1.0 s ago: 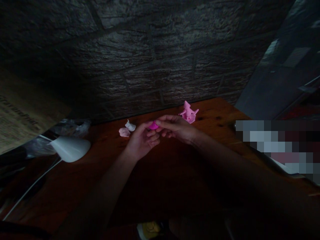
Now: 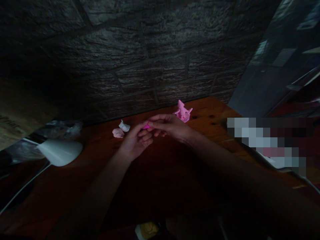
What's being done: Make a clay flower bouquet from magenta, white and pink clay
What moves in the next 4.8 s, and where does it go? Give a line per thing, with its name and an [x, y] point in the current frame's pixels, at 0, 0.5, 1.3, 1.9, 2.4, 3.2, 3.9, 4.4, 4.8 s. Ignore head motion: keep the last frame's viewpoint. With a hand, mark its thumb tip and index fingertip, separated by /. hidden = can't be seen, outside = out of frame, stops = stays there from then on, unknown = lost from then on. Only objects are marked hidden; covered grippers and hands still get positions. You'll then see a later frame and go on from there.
left hand: [150, 122]/[145, 128] [149, 122]/[144, 128] [149, 122]/[146, 128] [149, 124]/[146, 127] [149, 124]/[144, 129] [149, 121]/[145, 127] [151, 122]/[144, 129] [154, 126]/[153, 122] [155, 128]/[155, 127]
right hand: [147, 125]/[148, 123] [146, 128]/[146, 123] [145, 129]/[146, 126] [147, 124]/[145, 123] [149, 122]/[145, 123] [146, 122]/[147, 126] [149, 123]/[147, 120] [151, 115]/[150, 116] [149, 118]/[151, 123]

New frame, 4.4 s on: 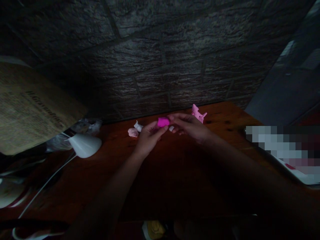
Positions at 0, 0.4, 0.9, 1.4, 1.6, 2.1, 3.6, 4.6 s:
magenta clay piece: [163, 122] [166, 125] [165, 125] [166, 120] [168, 122] [168, 121] [173, 138] [171, 132]
left hand: [170, 128]/[169, 124] [171, 130]/[171, 130] [170, 130]/[168, 135] [168, 129]/[168, 124] [168, 130]/[167, 120] [169, 130]/[162, 117] [174, 138]/[176, 134] [174, 140]/[174, 128]
right hand: [168, 117]/[166, 119] [166, 121]/[167, 125] [166, 123]/[165, 124] [168, 123]/[166, 118] [169, 124]/[168, 119] [169, 122]/[168, 117] [163, 119]/[161, 121] [173, 130]/[172, 124]

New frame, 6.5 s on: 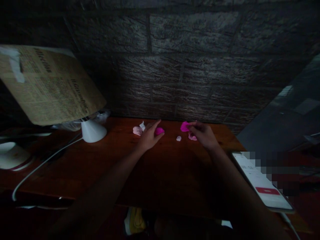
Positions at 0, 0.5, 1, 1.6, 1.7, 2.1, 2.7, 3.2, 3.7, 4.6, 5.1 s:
magenta clay piece: [185, 127] [180, 130] [177, 137] [174, 147] [173, 136] [163, 135] [156, 136] [176, 142] [184, 142] [163, 136] [157, 130]
magenta clay piece: [159, 131] [172, 134] hidden hidden hidden hidden hidden hidden hidden hidden hidden
left hand: [164, 133]/[164, 123] [175, 139]/[174, 130] [178, 145]/[179, 130] [175, 139]/[174, 122] [176, 141]/[175, 123] [172, 133]/[171, 133] [159, 116]/[157, 134] [184, 151]/[182, 140] [180, 143]/[182, 127] [167, 126]/[167, 131] [157, 115]/[155, 134]
right hand: [184, 126]/[183, 127] [178, 121]/[176, 128] [175, 119]/[171, 128] [176, 117]/[172, 134] [176, 118]/[167, 134] [173, 120]/[163, 129] [171, 124]/[159, 129] [177, 121]/[161, 128] [190, 118]/[183, 134] [182, 125]/[171, 124] [177, 123]/[168, 133]

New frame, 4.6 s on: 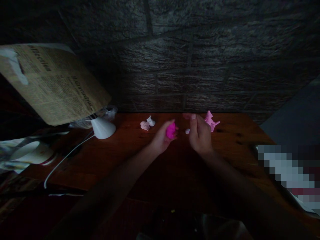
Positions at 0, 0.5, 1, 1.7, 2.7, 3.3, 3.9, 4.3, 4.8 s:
magenta clay piece: [171, 131] [164, 124] [190, 134] [190, 131] [183, 127] [185, 128] [182, 131] [183, 132] [181, 134]
left hand: [175, 119]/[175, 125] [163, 108]/[163, 128] [193, 138]/[194, 122] [179, 121]/[178, 126] [191, 132]/[189, 125] [188, 130]/[189, 133] [187, 132]/[189, 134] [189, 134]/[190, 137] [186, 128]/[189, 131]
right hand: [192, 117]/[180, 117] [187, 115]/[177, 127] unknown

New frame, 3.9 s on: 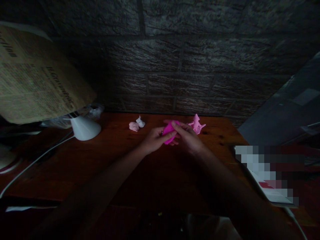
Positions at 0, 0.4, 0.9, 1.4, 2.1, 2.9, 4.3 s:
magenta clay piece: [170, 133] [172, 134] [170, 135] [166, 129] [161, 132] [160, 132] [168, 130]
left hand: [176, 134]/[178, 136] [177, 136]/[179, 138] [175, 130]/[177, 132] [167, 121]/[171, 122] [163, 116]/[170, 120] [166, 121]/[169, 121] unknown
right hand: [170, 123]/[164, 125] [170, 123]/[166, 123] [171, 122]/[166, 124] [163, 130]/[161, 133] [158, 137]/[159, 143] [157, 138]/[155, 140] [161, 133]/[160, 137]

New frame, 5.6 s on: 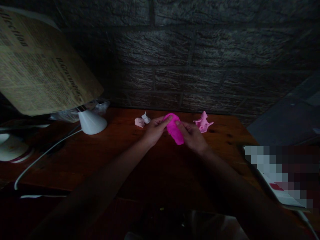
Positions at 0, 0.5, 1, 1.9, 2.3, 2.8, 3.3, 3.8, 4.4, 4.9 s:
magenta clay piece: [174, 129] [171, 131] [172, 129] [170, 119] [172, 118] [174, 115] [169, 115] [169, 117] [169, 118] [169, 120]
left hand: [173, 117]/[175, 120] [175, 118]/[176, 118] [174, 118]/[175, 121] [172, 114]/[171, 121] [172, 116]/[172, 123] [176, 121]/[175, 127] [174, 117]/[175, 122] [174, 119]/[175, 122] [174, 119]/[174, 119] [175, 121]/[174, 122]
right hand: [175, 121]/[171, 132] [172, 125]/[168, 133] [170, 128]/[171, 136] [171, 125]/[167, 133] [175, 122]/[169, 127] [171, 130]/[169, 130] [170, 128]/[168, 129] [169, 132]/[168, 132] [172, 128]/[168, 129] [172, 128]/[167, 129]

